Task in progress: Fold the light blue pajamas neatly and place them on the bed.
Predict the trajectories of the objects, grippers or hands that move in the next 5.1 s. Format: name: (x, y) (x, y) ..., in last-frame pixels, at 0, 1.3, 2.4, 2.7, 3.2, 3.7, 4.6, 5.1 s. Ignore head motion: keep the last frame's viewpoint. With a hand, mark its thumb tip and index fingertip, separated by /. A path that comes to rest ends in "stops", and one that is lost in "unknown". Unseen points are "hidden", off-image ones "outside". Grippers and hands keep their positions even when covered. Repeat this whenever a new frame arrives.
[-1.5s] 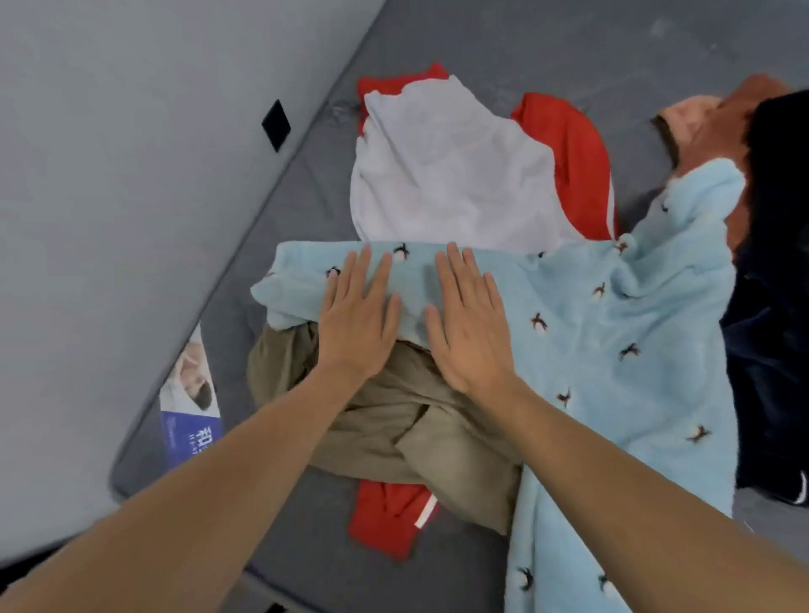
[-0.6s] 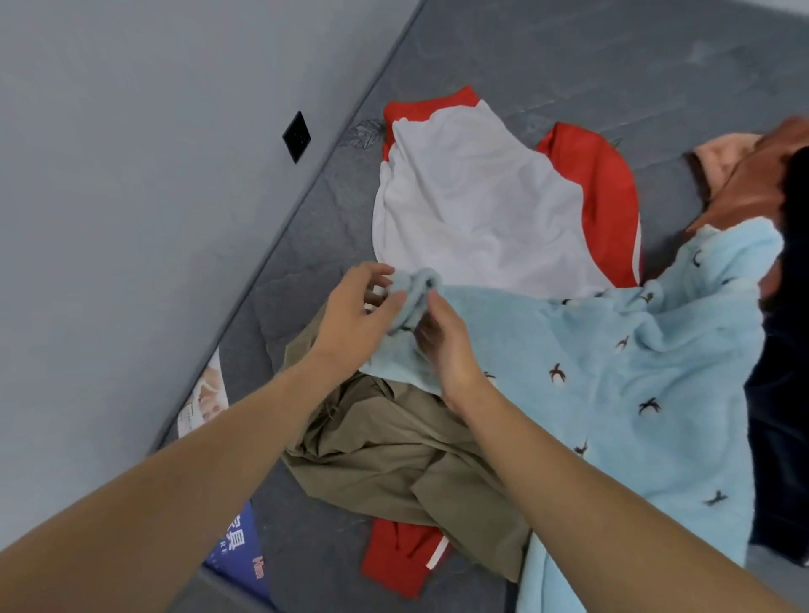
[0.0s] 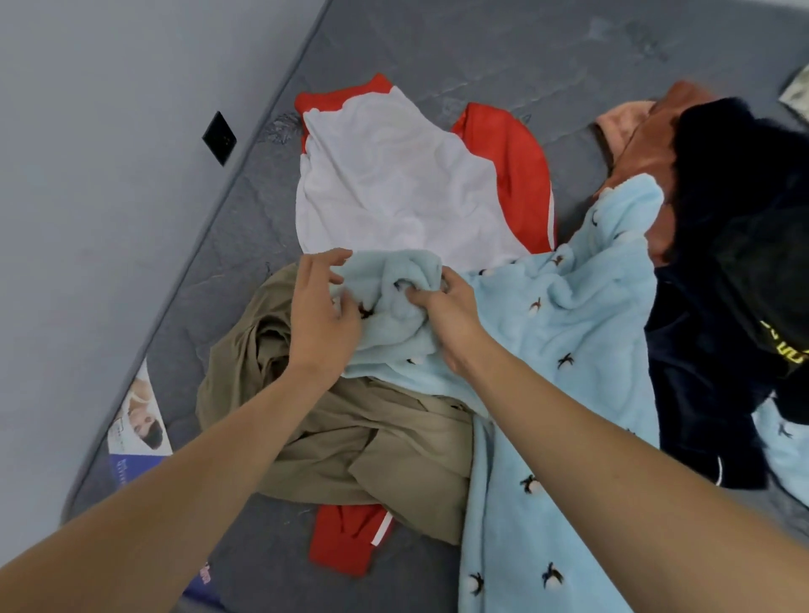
light blue fleece pajama top: (556, 373) (566, 397) (562, 436) (566, 477) (567, 497) (601, 567) (587, 442) (571, 424)
left hand: (342, 294)/(352, 261) (405, 321)/(393, 276) (557, 376)/(546, 322) (535, 461)/(527, 404) outside/(494, 594) outside (511, 475)/(475, 459) (516, 497)/(472, 453)
right hand: (406, 294)/(410, 276) (417, 300)/(430, 278) (581, 362)/(592, 320) (608, 452)/(624, 406) outside/(659, 604) outside (676, 473)/(667, 469) (636, 499)/(630, 481)

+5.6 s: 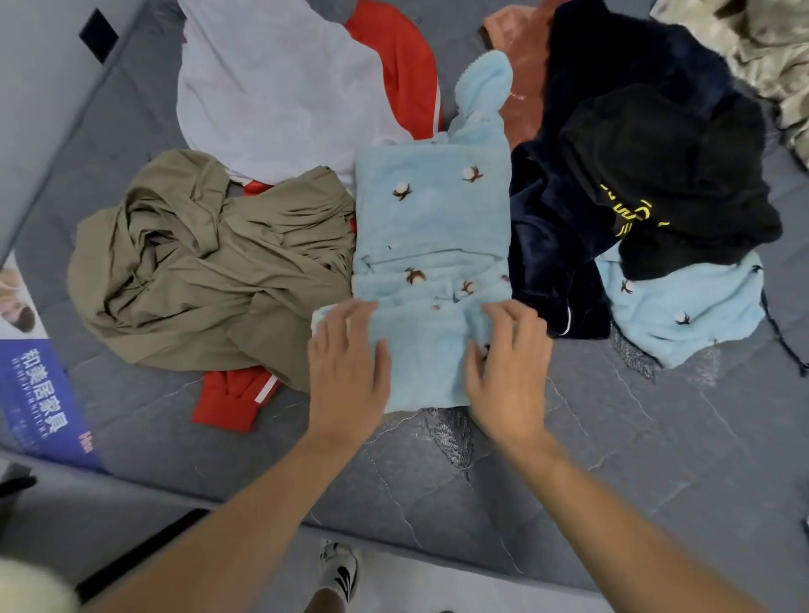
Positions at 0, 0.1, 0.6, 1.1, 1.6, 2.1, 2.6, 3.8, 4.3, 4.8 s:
light blue fleece pajama top: (430, 272) (432, 272) (431, 267) (436, 351) (454, 434) (435, 346) (420, 332) (418, 329) (413, 324) (458, 362)
left hand: (380, 341)/(371, 305) (425, 400)/(418, 350) (392, 389)/(397, 332) (386, 510)/(421, 451) (404, 583)/(413, 552) (374, 308)/(355, 299) (412, 318)/(401, 274) (368, 355)/(320, 335) (376, 331)/(340, 353) (444, 381)/(423, 361)
right hand: (475, 341)/(488, 309) (448, 362)/(452, 325) (473, 384)/(466, 323) (551, 504)/(510, 454) (576, 555)/(540, 509) (497, 282)/(499, 264) (461, 252)/(459, 239) (493, 321)/(518, 287) (473, 320)/(495, 322) (556, 387)/(541, 357)

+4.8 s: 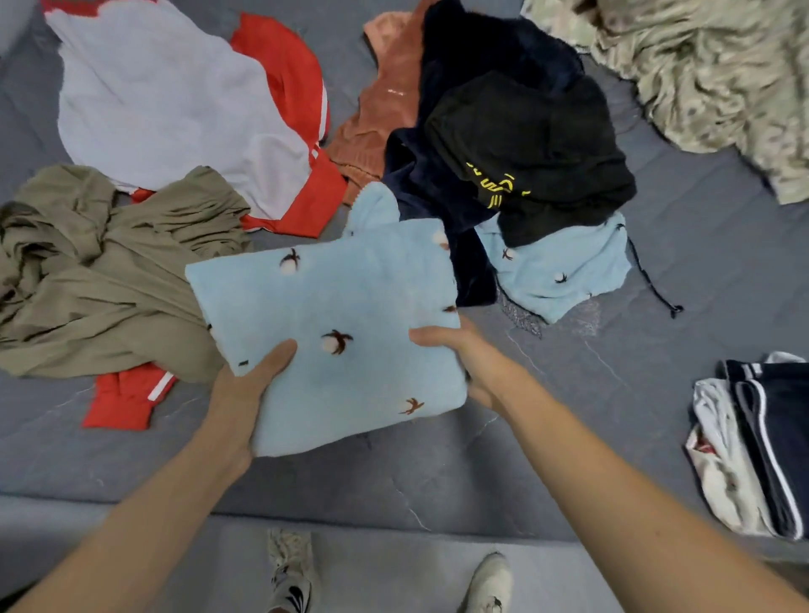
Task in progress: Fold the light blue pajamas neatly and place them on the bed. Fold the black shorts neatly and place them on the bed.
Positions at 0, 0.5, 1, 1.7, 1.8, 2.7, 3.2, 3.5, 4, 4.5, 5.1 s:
light blue fleece pajama top: (335, 335) (587, 428) (649, 447) (610, 427) (610, 425) (639, 415) stops
black shorts with yellow print: (531, 152) (531, 152) (531, 152) (531, 152) (531, 152) (531, 152) (531, 152) (531, 152) (526, 155) (569, 142) outside
left hand: (294, 345)/(288, 333) (559, 425)/(533, 409) (611, 428)/(564, 387) (606, 409)/(584, 366) (605, 408)/(585, 365) (680, 427)/(646, 364) (487, 346)/(456, 299) (467, 283)/(451, 242) (490, 200)/(487, 151) (557, 122)/(548, 129) outside
right hand: (409, 341)/(406, 320) (652, 444)/(658, 427) (698, 447)/(710, 407) (618, 407)/(638, 370) (619, 407)/(639, 370) (683, 414)/(675, 360) (540, 327)/(549, 277) (551, 292)/(563, 254) (554, 204)/(571, 148) (624, 145)/(634, 147) outside

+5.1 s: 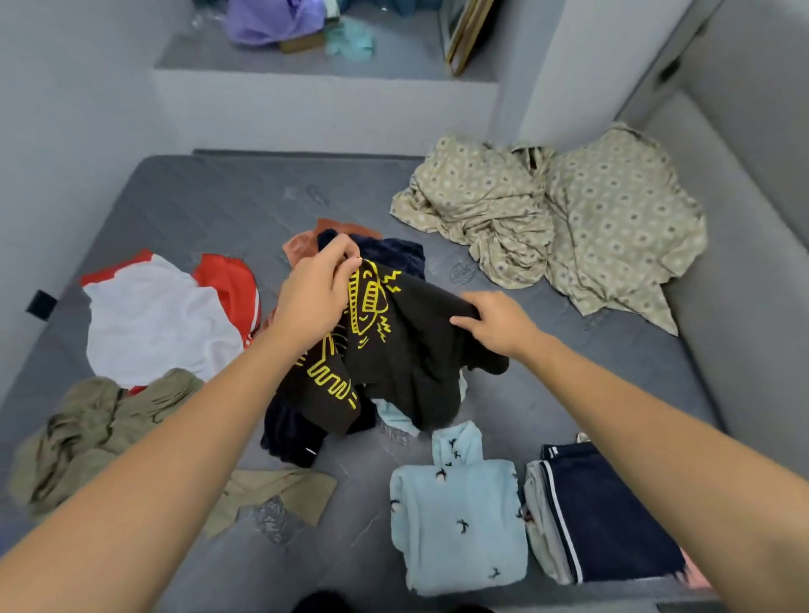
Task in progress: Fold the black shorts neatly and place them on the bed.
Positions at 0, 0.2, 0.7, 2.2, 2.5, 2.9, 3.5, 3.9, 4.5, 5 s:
black shorts with yellow print: (386, 341) (399, 348) (444, 321) (392, 357) (389, 358) (388, 302) (386, 301) (367, 294) (369, 276) (343, 263)
left hand: (354, 258)/(355, 267) (345, 248)/(345, 258) (450, 365)/(430, 318) (366, 262)/(376, 218) (322, 216)/(344, 189) (217, 223)/(262, 200) (157, 185)/(176, 168) (156, 168)/(168, 177) (118, 139)/(106, 110) (57, 110)/(102, 103)
right hand: (451, 318)/(458, 320) (441, 294)/(450, 302) (425, 222)/(420, 227) (405, 216)/(403, 241) (437, 247)/(428, 233) (516, 213)/(492, 208) (591, 205)/(572, 198) (550, 198)/(548, 173) (587, 161)/(580, 167) (562, 142)/(568, 143)

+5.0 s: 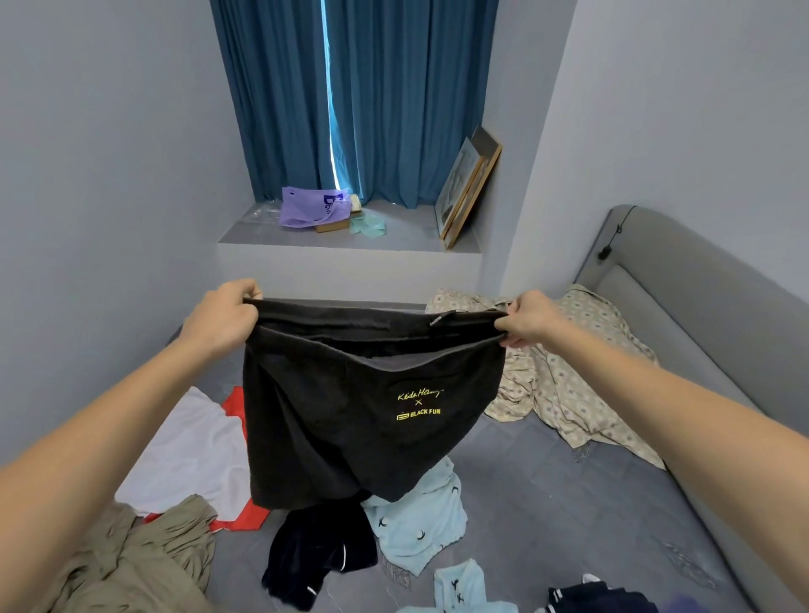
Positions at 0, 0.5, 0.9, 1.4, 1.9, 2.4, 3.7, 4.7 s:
black shorts with yellow print: (367, 398) (363, 413) (364, 402) (362, 396) (357, 395) (359, 417) (352, 393) (374, 396)
left hand: (236, 319)/(255, 313) (252, 337)/(253, 340) (240, 337)/(233, 336) (267, 334)/(276, 334) (248, 336)/(262, 335) (283, 362)/(270, 357) (345, 291)/(352, 272) (275, 333)/(298, 294)
right hand: (503, 327)/(506, 329) (486, 330)/(474, 321) (501, 325)/(483, 320) (491, 326)/(477, 316) (488, 322)/(468, 323) (468, 334)/(464, 333) (403, 323)/(406, 290) (402, 325)/(419, 319)

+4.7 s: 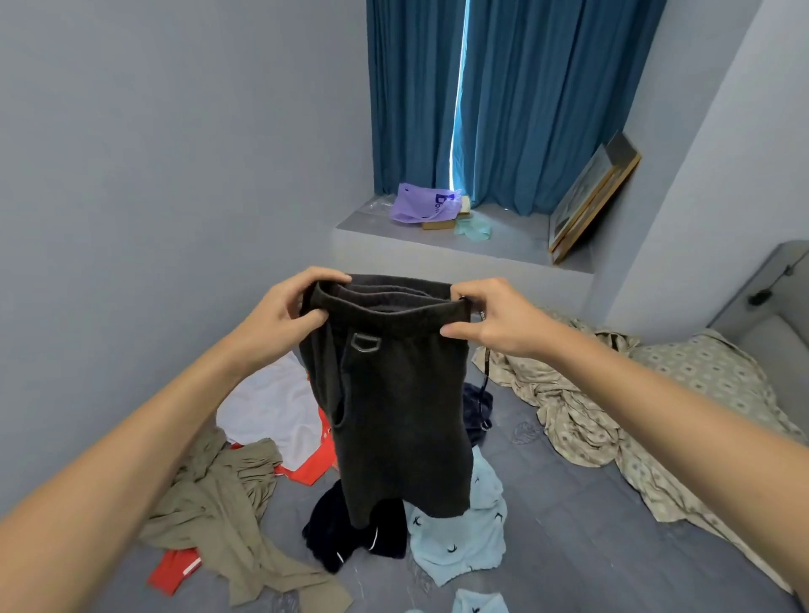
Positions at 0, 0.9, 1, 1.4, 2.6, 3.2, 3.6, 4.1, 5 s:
black shorts with yellow print: (398, 392) (268, 463) (246, 475) (258, 504) (354, 507) (349, 515) (336, 539) (316, 582) (331, 511)
left hand: (323, 314)/(348, 282) (214, 326)/(216, 288) (203, 336)/(216, 316) (232, 381)/(240, 372) (336, 483)/(337, 478) (315, 572)/(316, 556) (285, 600)/(289, 588) outside (306, 469)/(312, 474)
right hand: (442, 329)/(460, 327) (340, 333)/(350, 316) (321, 338)/(334, 322) (327, 399)/(329, 391) (375, 488)/(399, 487) (355, 578)/(372, 563) outside outside (373, 493)/(373, 495)

